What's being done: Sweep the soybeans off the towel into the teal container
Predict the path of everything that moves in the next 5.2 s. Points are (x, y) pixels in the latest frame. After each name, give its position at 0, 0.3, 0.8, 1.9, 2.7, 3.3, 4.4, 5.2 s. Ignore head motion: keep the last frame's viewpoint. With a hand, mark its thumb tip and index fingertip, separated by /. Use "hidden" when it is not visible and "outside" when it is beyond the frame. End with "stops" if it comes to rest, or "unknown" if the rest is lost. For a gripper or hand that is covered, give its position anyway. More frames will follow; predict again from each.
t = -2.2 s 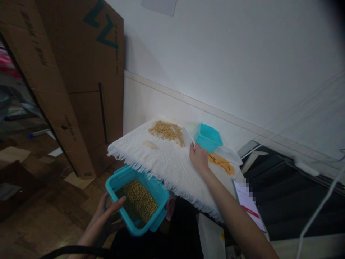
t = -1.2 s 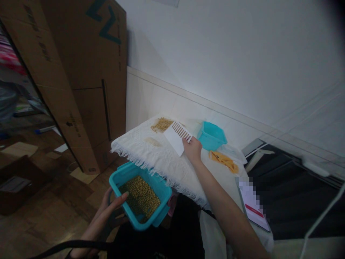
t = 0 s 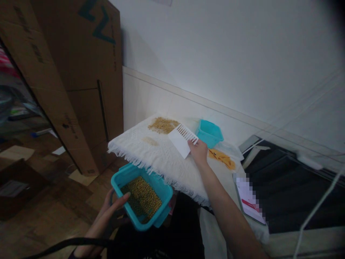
teal container with soybeans: (142, 197) (147, 200) (150, 199) stops
white slotted plastic scraper: (182, 140) (195, 137) (192, 140) (184, 141) stops
left hand: (133, 190)/(121, 183) (139, 193)/(126, 184) (141, 194)/(128, 185) (141, 195)/(131, 186) stops
right hand: (189, 141)/(188, 141) (203, 140)/(202, 141) (198, 144)/(197, 145) (192, 143)/(190, 143) (193, 143)/(191, 144) stops

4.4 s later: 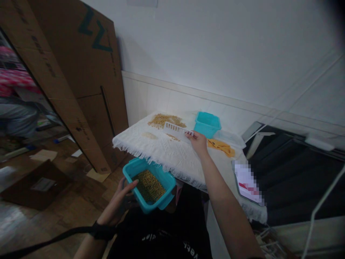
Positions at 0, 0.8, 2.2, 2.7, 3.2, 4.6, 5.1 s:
white slotted plastic scraper: (178, 132) (177, 132) (177, 132) (178, 133) (177, 134) (178, 138) (187, 146)
right hand: (186, 134)/(185, 135) (185, 134)/(185, 137) (184, 135)/(185, 137) (185, 135)/(186, 137) (183, 134)/(185, 137) (188, 138)/(189, 141) (196, 149)/(195, 153)

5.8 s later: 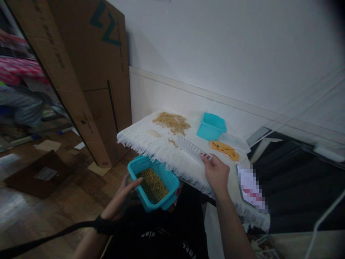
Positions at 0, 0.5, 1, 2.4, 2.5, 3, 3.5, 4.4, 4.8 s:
white slotted plastic scraper: (193, 150) (187, 150) (184, 154) (190, 144) (190, 144) (190, 149) (187, 154) (177, 167) (186, 145)
right hand: (203, 155)/(201, 155) (197, 155)/(194, 154) (195, 160)/(191, 159) (200, 148)/(199, 149) (199, 149)/(198, 149) (199, 154)/(197, 153) (198, 157)/(196, 157) (190, 174)/(183, 172) (197, 150)/(196, 150)

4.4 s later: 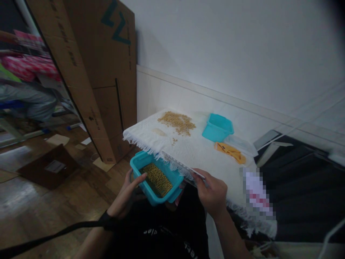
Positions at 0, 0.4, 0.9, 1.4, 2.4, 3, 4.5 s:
white slotted plastic scraper: (182, 166) (192, 145) (190, 142) (191, 145) (184, 142) (179, 144) (188, 132)
right hand: (195, 174)/(189, 172) (203, 150)/(201, 150) (199, 147)/(198, 147) (201, 151)/(200, 151) (193, 144)/(193, 145) (190, 145)/(189, 146) (197, 134)/(197, 135)

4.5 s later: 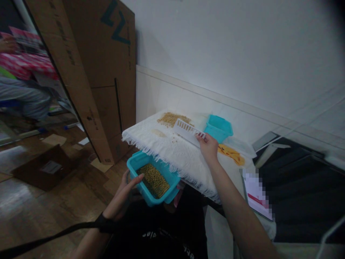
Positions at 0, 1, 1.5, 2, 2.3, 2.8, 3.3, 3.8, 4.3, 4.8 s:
white slotted plastic scraper: (188, 133) (186, 138) (188, 142) (192, 148) (182, 148) (175, 161) (199, 136) (200, 139) (205, 137) (203, 136)
right hand: (197, 135)/(197, 137) (196, 137)/(197, 139) (197, 142)/(197, 144) (203, 154)/(201, 153) (192, 155)/(189, 154) (187, 167)/(180, 166) (206, 138)/(206, 139) (207, 138)/(207, 140) (211, 141)/(211, 145) (211, 141)/(213, 148)

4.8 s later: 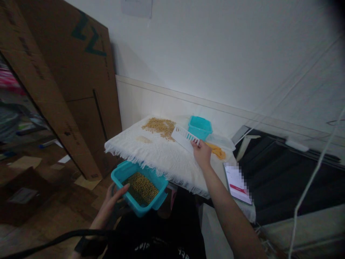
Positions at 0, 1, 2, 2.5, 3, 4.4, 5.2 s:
white slotted plastic scraper: (185, 138) (185, 142) (185, 142) (183, 142) (182, 140) (167, 163) (180, 139)
right hand: (192, 142)/(194, 147) (192, 144)/(193, 147) (193, 143)/(194, 145) (192, 143)/(192, 144) (190, 143)/(191, 145) (177, 166)/(173, 166) (187, 141)/(189, 145)

